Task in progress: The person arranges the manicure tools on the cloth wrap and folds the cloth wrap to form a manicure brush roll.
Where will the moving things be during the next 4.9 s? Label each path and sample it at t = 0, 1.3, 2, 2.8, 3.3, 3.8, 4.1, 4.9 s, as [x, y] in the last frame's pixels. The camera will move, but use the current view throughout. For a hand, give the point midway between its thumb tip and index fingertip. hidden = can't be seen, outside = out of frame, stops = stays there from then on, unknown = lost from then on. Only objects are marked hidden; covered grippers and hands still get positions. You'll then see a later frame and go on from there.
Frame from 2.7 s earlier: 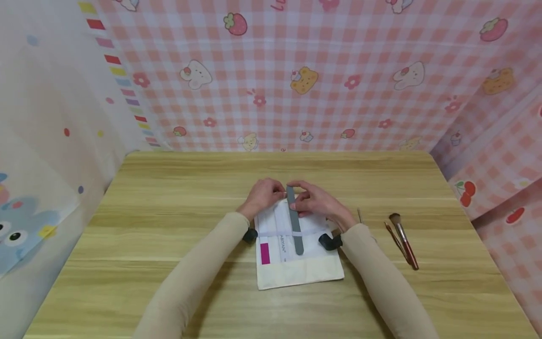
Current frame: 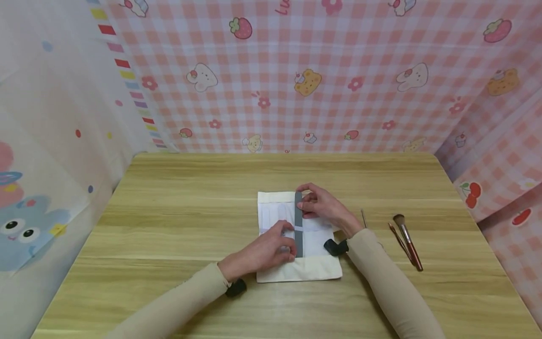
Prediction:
silver metal cuticle pusher: [364, 220] [364, 220] [364, 220] [364, 220] [364, 220] [373, 232] [377, 233] [356, 210]
right hand: [294, 196] [294, 202] [298, 198] [347, 195] [361, 208] [360, 217] [362, 220] [343, 191]

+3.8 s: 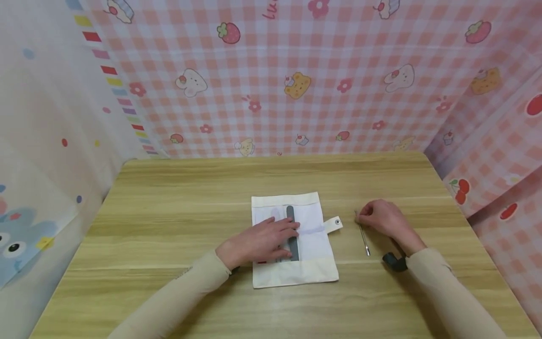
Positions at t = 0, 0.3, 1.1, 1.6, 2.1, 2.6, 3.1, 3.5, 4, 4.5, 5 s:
silver metal cuticle pusher: [362, 234] [366, 233] [342, 211] [311, 204] [301, 207] [297, 209] [298, 216] [299, 220] [300, 225] [301, 230] [301, 233]
left hand: [292, 242] [290, 244] [287, 254] unknown
right hand: [353, 217] [355, 220] [335, 191] [308, 187] [298, 189] [294, 194] [294, 199] [294, 203] [295, 209] [296, 214] [297, 217]

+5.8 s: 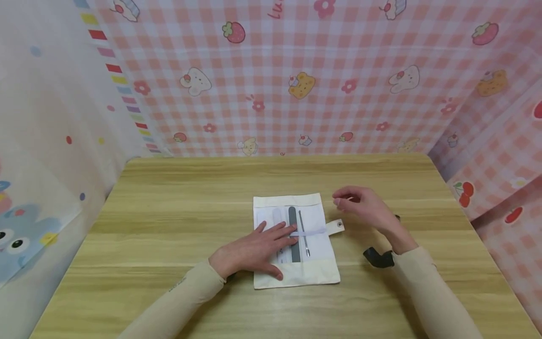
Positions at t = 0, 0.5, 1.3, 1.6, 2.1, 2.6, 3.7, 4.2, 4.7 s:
slim red cuticle tool: [396, 243] [396, 243] [396, 243] [393, 245] [396, 252] [381, 236] [343, 213] [322, 210] [314, 208]
right hand: [330, 198] [369, 207] [383, 225] [377, 231] [376, 233] [368, 220] [336, 195] [319, 190] [310, 190]

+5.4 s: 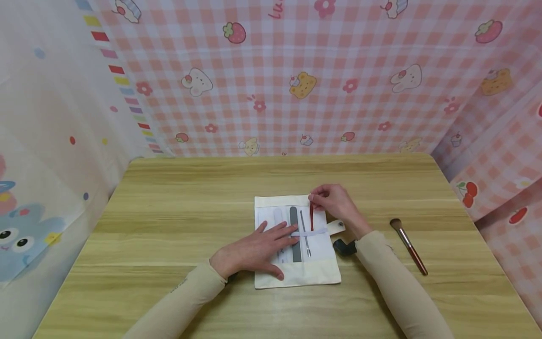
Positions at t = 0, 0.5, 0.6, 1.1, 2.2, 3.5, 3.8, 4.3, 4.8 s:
slim red cuticle tool: [312, 214] [311, 218] [311, 219] [312, 226] [313, 233] stops
right hand: [307, 196] [307, 202] [306, 203] [308, 208] [311, 214] [354, 199] [376, 201] [396, 215] [395, 229]

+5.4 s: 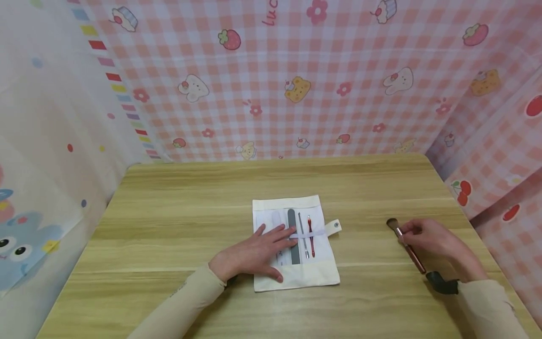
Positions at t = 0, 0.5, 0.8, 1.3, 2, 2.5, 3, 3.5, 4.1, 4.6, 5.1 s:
red-handled dusting brush: [406, 245] [393, 229] [380, 219] [364, 208] [340, 201] [325, 199] [319, 201] [317, 210] [318, 219] [317, 229] [320, 235]
right hand: [392, 233] [381, 218] [370, 208] [355, 197] [334, 190] [321, 190] [317, 192] [314, 197] [311, 200] [310, 205] [307, 208]

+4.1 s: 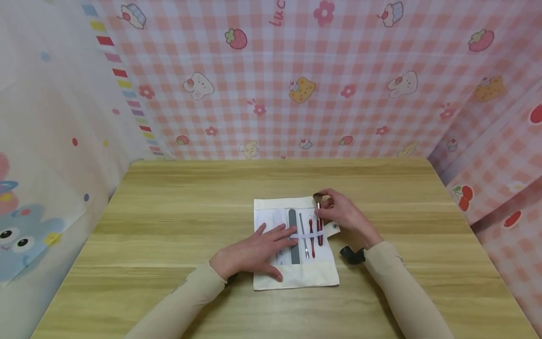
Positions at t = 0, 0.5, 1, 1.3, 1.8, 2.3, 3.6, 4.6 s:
silver metal cuticle pusher: [304, 236] [304, 236] [304, 236] [304, 236] [304, 236] [304, 236] [298, 220] [293, 222]
slim red cuticle tool: [312, 237] [312, 237] [312, 237] [312, 237] [312, 237] [312, 237] [304, 218] [298, 218]
red-handled dusting brush: [319, 219] [318, 229] [321, 236] [320, 236] [320, 236] [320, 236] [310, 213] [302, 212]
right hand: [313, 201] [311, 205] [309, 209] [312, 208] [323, 218] [325, 224] [311, 195] [330, 225]

